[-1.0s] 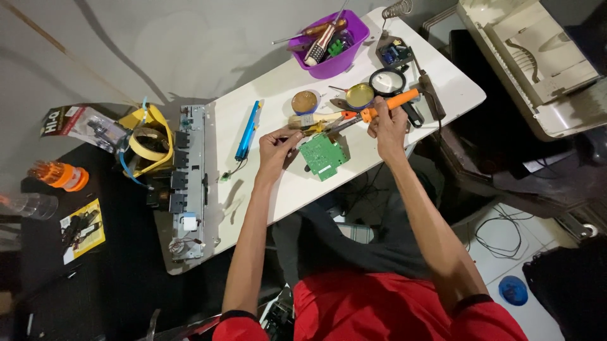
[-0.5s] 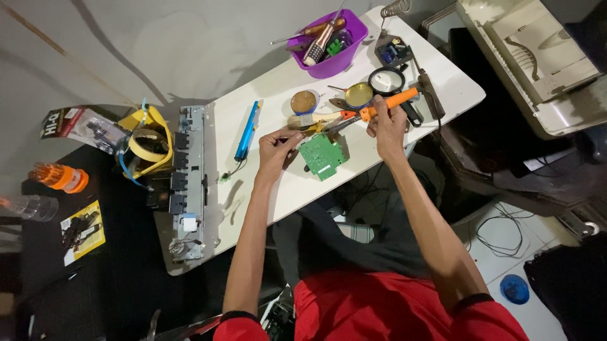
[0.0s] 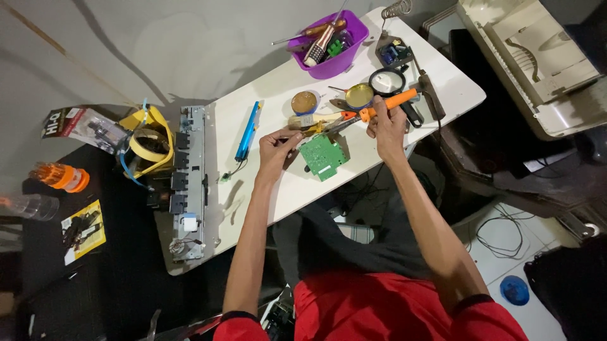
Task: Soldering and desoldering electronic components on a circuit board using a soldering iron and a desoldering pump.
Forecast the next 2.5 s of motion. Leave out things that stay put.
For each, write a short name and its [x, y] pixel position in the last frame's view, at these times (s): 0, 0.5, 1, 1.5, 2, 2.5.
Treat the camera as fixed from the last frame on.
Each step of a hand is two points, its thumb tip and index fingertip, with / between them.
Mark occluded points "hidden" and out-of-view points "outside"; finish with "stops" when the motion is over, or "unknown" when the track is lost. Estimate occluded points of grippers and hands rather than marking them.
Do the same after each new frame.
right hand: [376, 100]/[374, 110] [376, 99]/[375, 110] [376, 101]/[375, 110] [377, 99]/[376, 110] [377, 100]/[375, 110] [376, 97]/[385, 117]

